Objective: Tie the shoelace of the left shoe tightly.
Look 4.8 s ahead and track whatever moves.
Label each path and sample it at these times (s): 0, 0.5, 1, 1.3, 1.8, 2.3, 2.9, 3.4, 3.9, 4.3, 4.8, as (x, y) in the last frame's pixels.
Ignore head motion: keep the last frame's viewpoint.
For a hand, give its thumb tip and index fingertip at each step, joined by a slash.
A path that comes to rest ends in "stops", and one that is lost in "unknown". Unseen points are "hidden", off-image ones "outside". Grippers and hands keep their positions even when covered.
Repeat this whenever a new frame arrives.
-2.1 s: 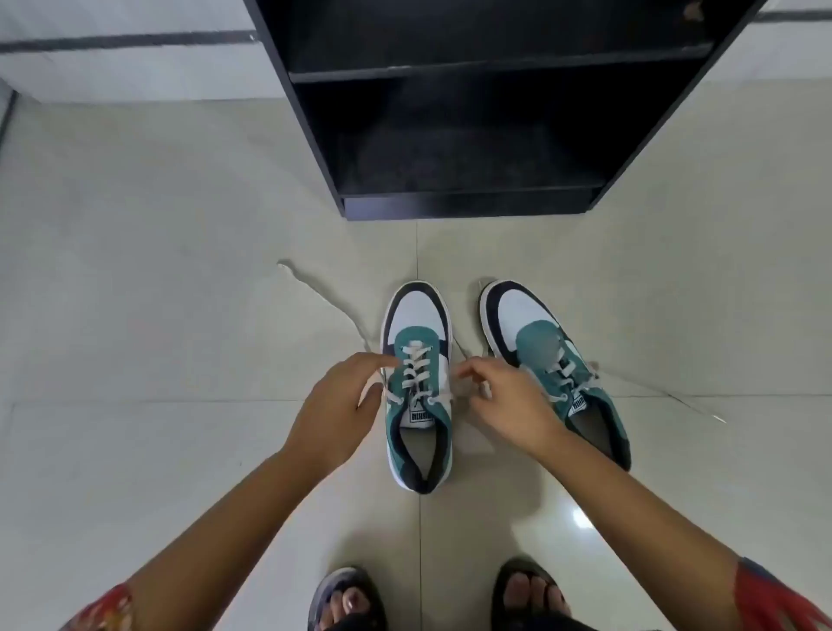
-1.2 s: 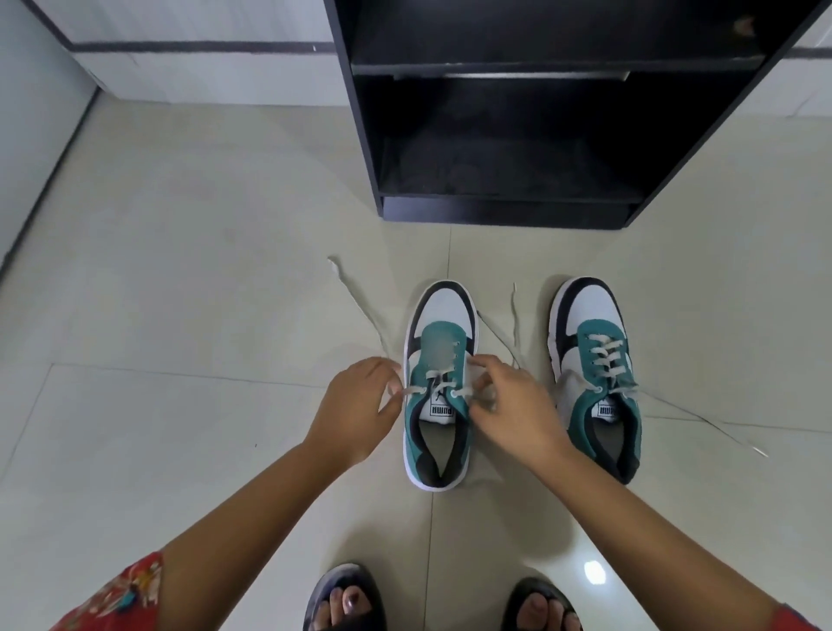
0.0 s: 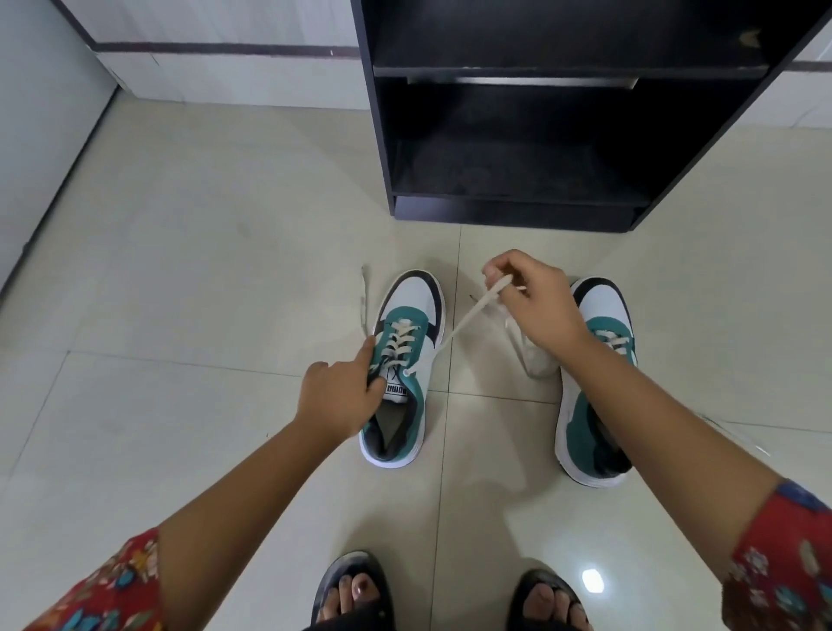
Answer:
white, teal and black sneaker: (402, 366) (406, 367) (423, 371) (431, 373) (432, 373) (434, 381) (434, 381) (437, 383) stops
left hand: (374, 365)/(371, 325) (393, 369)/(378, 338) (423, 380)/(414, 354) (414, 361)/(416, 356) (383, 358)/(384, 368) (376, 373)/(377, 381) (415, 373)/(419, 375) (416, 373)/(427, 368) (445, 338)/(457, 322) (428, 358)/(421, 390) (421, 342)/(432, 342)
right hand: (497, 277)/(484, 275) (537, 374)/(537, 353) (451, 382)/(441, 355) (448, 376)/(455, 372) (479, 370)/(485, 380) (482, 389)/(489, 398) (448, 385)/(447, 386) (465, 376)/(457, 371) (437, 360)/(434, 373) (434, 382)/(443, 386) (452, 370)/(436, 343)

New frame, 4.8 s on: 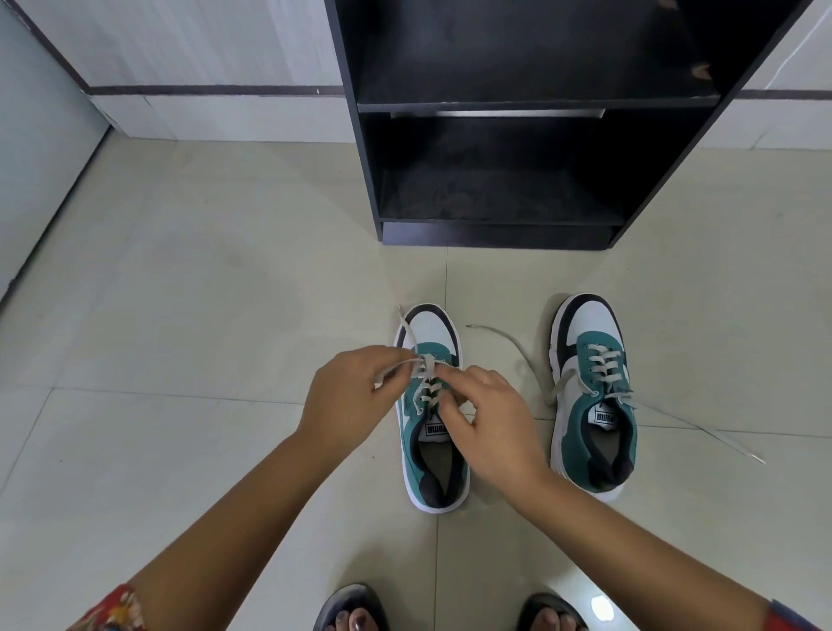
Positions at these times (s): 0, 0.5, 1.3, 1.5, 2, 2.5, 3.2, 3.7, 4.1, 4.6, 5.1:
left hand: (411, 362)/(422, 361) (423, 377)/(441, 376) (353, 432)/(351, 414) (403, 404)/(406, 389) (398, 424)/(399, 413) (407, 405)/(405, 410) (390, 407)/(394, 425) (396, 346)/(410, 377) (425, 379)/(442, 372) (431, 387)/(432, 387) (430, 410)/(436, 405)
right hand: (443, 389)/(427, 363) (432, 384)/(439, 370) (527, 407)/(521, 391) (454, 399)/(445, 384) (512, 412)/(501, 393) (454, 409)/(466, 417) (464, 422)/(480, 438) (460, 357)/(450, 380) (454, 381)/(456, 367) (442, 395)/(440, 387) (442, 393)/(431, 407)

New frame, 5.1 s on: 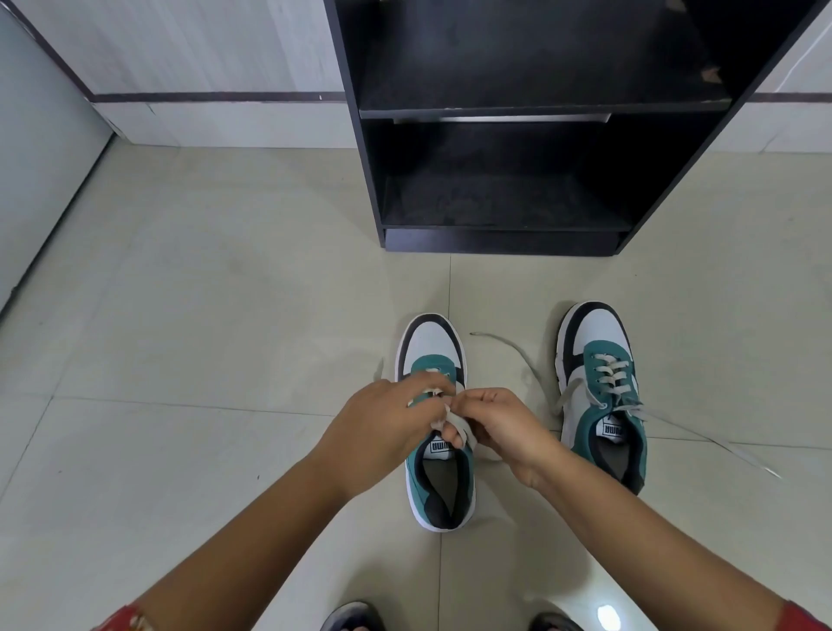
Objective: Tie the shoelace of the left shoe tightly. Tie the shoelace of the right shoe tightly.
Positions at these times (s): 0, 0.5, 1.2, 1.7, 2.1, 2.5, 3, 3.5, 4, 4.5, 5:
white, teal and black sneaker: (437, 420) (436, 420) (436, 420) (436, 421) (435, 420) (376, 394) (367, 385) stops
white, teal and black sneaker: (602, 403) (602, 403) (602, 403) (602, 403) (602, 403) (602, 403) (602, 403) (599, 404) (536, 416) stops
left hand: (432, 423)/(439, 418) (427, 410)/(413, 410) (373, 408)/(363, 417) (364, 406)/(359, 416) (447, 468)/(409, 412) (350, 408)/(347, 373) (403, 389)/(406, 342) (520, 424)/(533, 411) (509, 421)/(527, 377) (501, 392)/(491, 395) (517, 408)/(528, 397)
right hand: (445, 405)/(434, 420) (432, 426)/(451, 438) (505, 407)/(525, 428) (507, 424)/(530, 440) (445, 477)/(464, 406) (377, 421)/(400, 370) (485, 417)/(470, 410) (610, 449)/(627, 416) (549, 459)/(570, 414) (570, 451)/(577, 431) (565, 434)/(565, 425)

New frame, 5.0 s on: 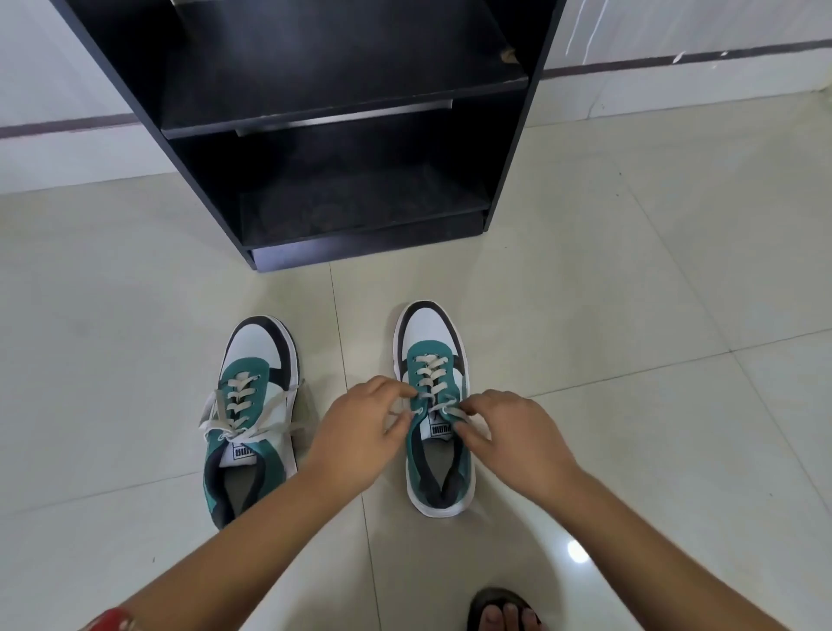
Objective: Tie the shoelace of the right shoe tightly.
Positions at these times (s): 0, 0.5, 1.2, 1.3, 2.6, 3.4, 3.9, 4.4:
left hand: (408, 406)/(417, 392) (380, 410)/(378, 419) (379, 406)/(369, 406) (384, 402)/(374, 421) (433, 375)/(437, 379) (412, 401)/(413, 379) (424, 404)/(406, 434) (418, 393)/(401, 426)
right hand: (456, 418)/(459, 408) (482, 401)/(485, 406) (485, 413)/(488, 404) (480, 407)/(495, 417) (435, 409)/(428, 416) (435, 424)/(421, 412) (440, 420)/(424, 408) (418, 417)/(416, 404)

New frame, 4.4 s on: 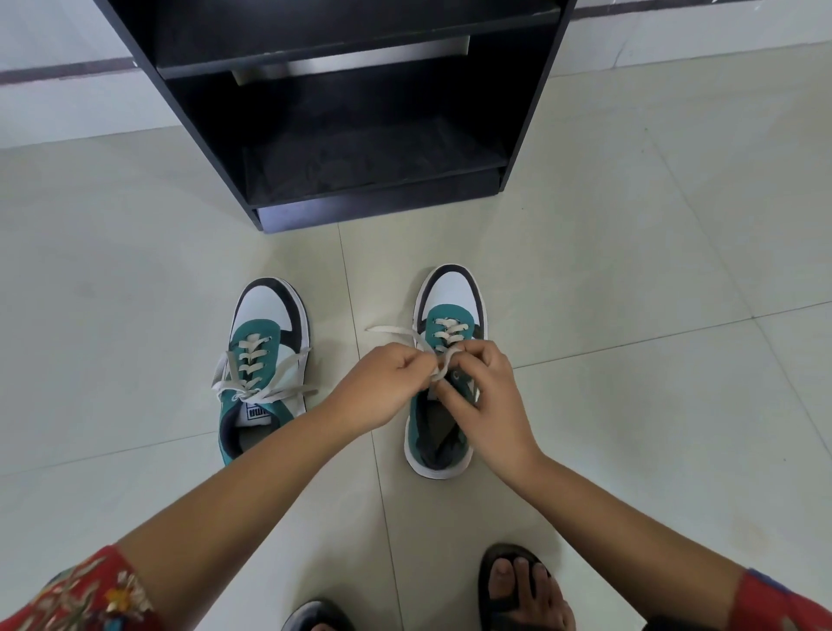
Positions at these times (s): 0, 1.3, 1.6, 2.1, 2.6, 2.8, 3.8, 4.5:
left hand: (436, 355)/(418, 388) (427, 363)/(433, 351) (424, 365)/(420, 368) (410, 371)/(407, 375) (418, 334)/(433, 353) (422, 342)/(450, 337) (442, 349)/(440, 353) (452, 367)/(442, 362)
right hand: (435, 380)/(432, 367) (453, 377)/(463, 374) (489, 372)/(500, 384) (496, 385)/(504, 397) (470, 336)/(463, 355) (464, 344)/(445, 346) (460, 335)/(462, 347) (465, 326)/(457, 341)

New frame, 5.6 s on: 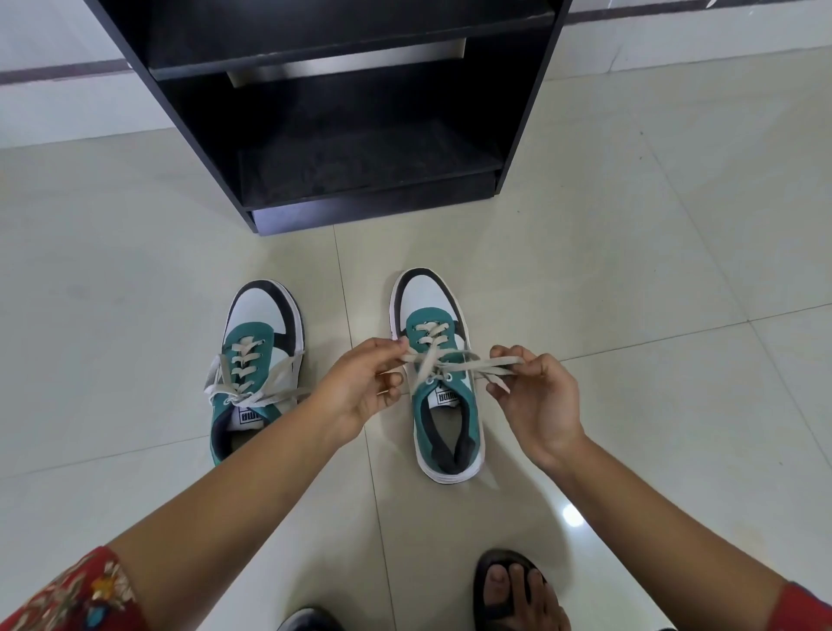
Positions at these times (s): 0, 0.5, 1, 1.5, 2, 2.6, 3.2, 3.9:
left hand: (412, 343)/(406, 350) (402, 339)/(402, 358) (412, 365)/(415, 336) (406, 347)/(405, 345) (415, 359)/(406, 381) (405, 364)/(404, 382) (400, 382)/(396, 397) (294, 465)/(260, 425)
right hand: (516, 371)/(511, 374) (478, 350)/(489, 379) (455, 368)/(468, 380) (444, 408)/(456, 379) (456, 402)/(477, 409) (473, 344)/(493, 368) (488, 350)/(501, 377) (434, 459)/(445, 429)

